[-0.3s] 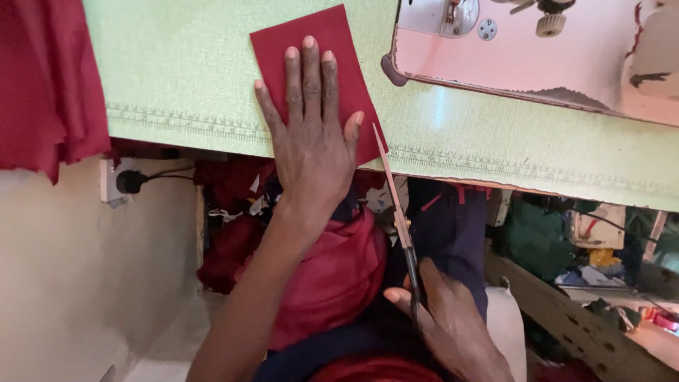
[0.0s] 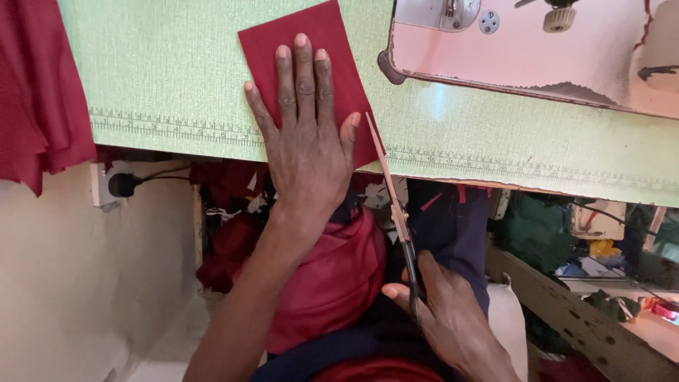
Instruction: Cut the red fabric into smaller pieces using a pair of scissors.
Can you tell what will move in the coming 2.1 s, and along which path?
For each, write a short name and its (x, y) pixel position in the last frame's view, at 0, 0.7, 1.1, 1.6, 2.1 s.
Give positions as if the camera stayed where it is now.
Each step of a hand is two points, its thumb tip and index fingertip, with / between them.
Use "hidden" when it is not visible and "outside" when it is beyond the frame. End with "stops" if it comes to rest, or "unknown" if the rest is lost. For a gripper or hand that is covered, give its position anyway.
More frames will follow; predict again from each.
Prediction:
black-handled scissors: (400, 221) (397, 203) (430, 204) (412, 232) (429, 196)
small rectangular red fabric piece: (310, 93) (315, 97) (315, 103) (306, 113) (330, 149)
left hand: (364, 109)/(321, 55) (362, 111)/(323, 57) (361, 121)/(330, 61) (322, 17)/(319, 12) (341, 98)/(339, 81)
right hand: (386, 287)/(412, 285) (378, 265)/(417, 268) (421, 262)/(418, 293) (403, 287)/(412, 300) (413, 266)/(450, 249)

